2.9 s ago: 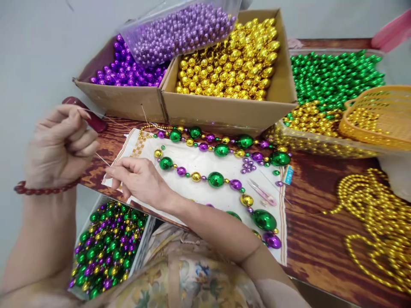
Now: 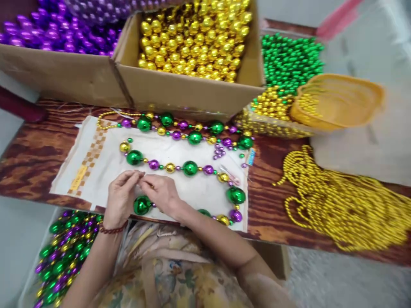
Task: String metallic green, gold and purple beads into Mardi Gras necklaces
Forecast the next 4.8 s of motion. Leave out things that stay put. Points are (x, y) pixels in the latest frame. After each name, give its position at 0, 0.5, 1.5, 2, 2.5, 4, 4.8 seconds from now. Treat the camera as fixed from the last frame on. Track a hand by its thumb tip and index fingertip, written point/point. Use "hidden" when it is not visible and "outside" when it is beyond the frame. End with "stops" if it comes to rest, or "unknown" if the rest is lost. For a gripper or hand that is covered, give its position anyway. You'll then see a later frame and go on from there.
green, gold and purple bead necklace: (189, 178) (192, 180) (183, 180) (175, 186) (173, 185) (176, 185) (182, 190)
small pink thread snips: (230, 175) (230, 175) (220, 148) (124, 160) (121, 160) hidden (163, 151)
left hand: (142, 173)/(141, 173) (141, 165)/(142, 165) (116, 174)/(120, 174) (112, 181)/(116, 181) (112, 182)/(117, 181) (107, 163)/(113, 163) (128, 159)/(132, 161)
right hand: (142, 182)/(139, 188) (260, 155)/(261, 156) (220, 158)/(215, 146) (127, 156)/(128, 159) (124, 156)/(127, 160) (142, 137)/(142, 140) (126, 160)/(130, 162)

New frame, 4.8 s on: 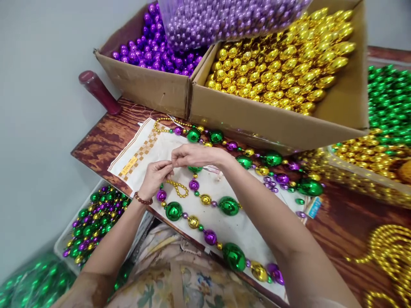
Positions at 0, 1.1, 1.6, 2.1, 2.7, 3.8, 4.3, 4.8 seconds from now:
left hand: (176, 165)/(177, 167) (172, 158)/(172, 161) (171, 160)/(170, 158) (171, 161)/(171, 159) (176, 164)/(181, 163) (179, 163)/(185, 162) (181, 162)/(181, 162) (187, 170)/(187, 168)
right hand: (175, 165)/(178, 168) (176, 157)/(174, 160) (182, 180)/(181, 185) (177, 175)/(177, 181) (178, 169)/(172, 170) (181, 172)/(177, 170) (189, 161)/(187, 165) (188, 162)/(184, 166)

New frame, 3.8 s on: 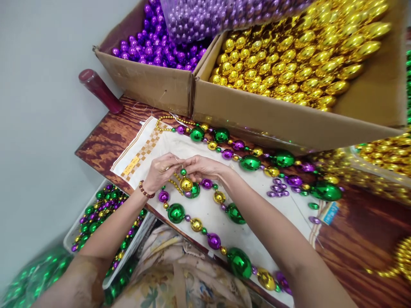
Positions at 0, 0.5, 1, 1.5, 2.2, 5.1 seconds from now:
left hand: (181, 165)/(187, 163) (183, 163)/(183, 163) (188, 172)/(188, 170) (190, 171)/(196, 169) (183, 148)/(182, 152) unknown
right hand: (182, 173)/(178, 171) (190, 163)/(189, 167) (189, 163)/(186, 167) (187, 178)/(179, 177) (203, 179)/(200, 181) unknown

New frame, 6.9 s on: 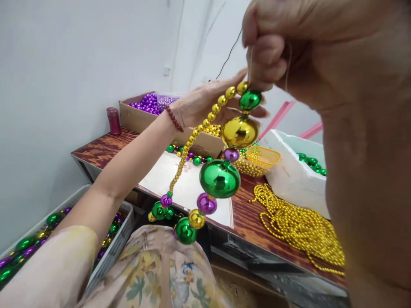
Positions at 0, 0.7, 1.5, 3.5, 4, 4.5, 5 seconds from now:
green, gold and purple bead necklace: (207, 178) (199, 176) (206, 178) (226, 147) (225, 147) (224, 147) (209, 164)
left hand: (245, 76)/(251, 101) (228, 105)/(235, 121) (239, 118)/(234, 106) outside unknown
right hand: (237, 23)/(253, 40) (241, 66)/(251, 80) (246, 62)/(264, 72) unknown

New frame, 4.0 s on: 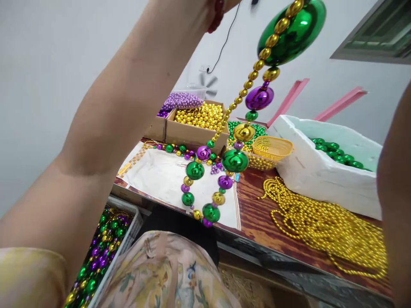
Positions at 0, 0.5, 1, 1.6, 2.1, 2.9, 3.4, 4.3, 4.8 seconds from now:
green, gold and purple bead necklace: (216, 150) (219, 147) (204, 166) (191, 170) (192, 174) (193, 167) (198, 175) (200, 166) (193, 174)

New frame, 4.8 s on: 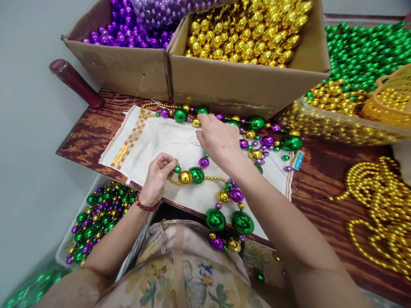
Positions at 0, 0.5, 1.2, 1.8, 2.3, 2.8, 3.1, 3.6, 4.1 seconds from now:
green, gold and purple bead necklace: (222, 187) (222, 186) (225, 186) (223, 181) (222, 181) (226, 183) (226, 183) (228, 183) (229, 184)
left hand: (181, 160)/(175, 163) (178, 157)/(174, 162) (178, 154)/(175, 156) (172, 151)/(167, 155) (178, 158)/(172, 161) (185, 161)/(181, 160) (184, 158)/(177, 161) (185, 165)/(177, 165) (188, 162)/(180, 162)
right hand: (201, 132)/(196, 129) (184, 157)/(183, 162) (193, 166)/(192, 172) (196, 162)/(194, 170) (195, 156)/(199, 164) (186, 146)/(186, 154) (187, 146)/(182, 143) (194, 169)/(193, 178) (187, 161)/(185, 161)

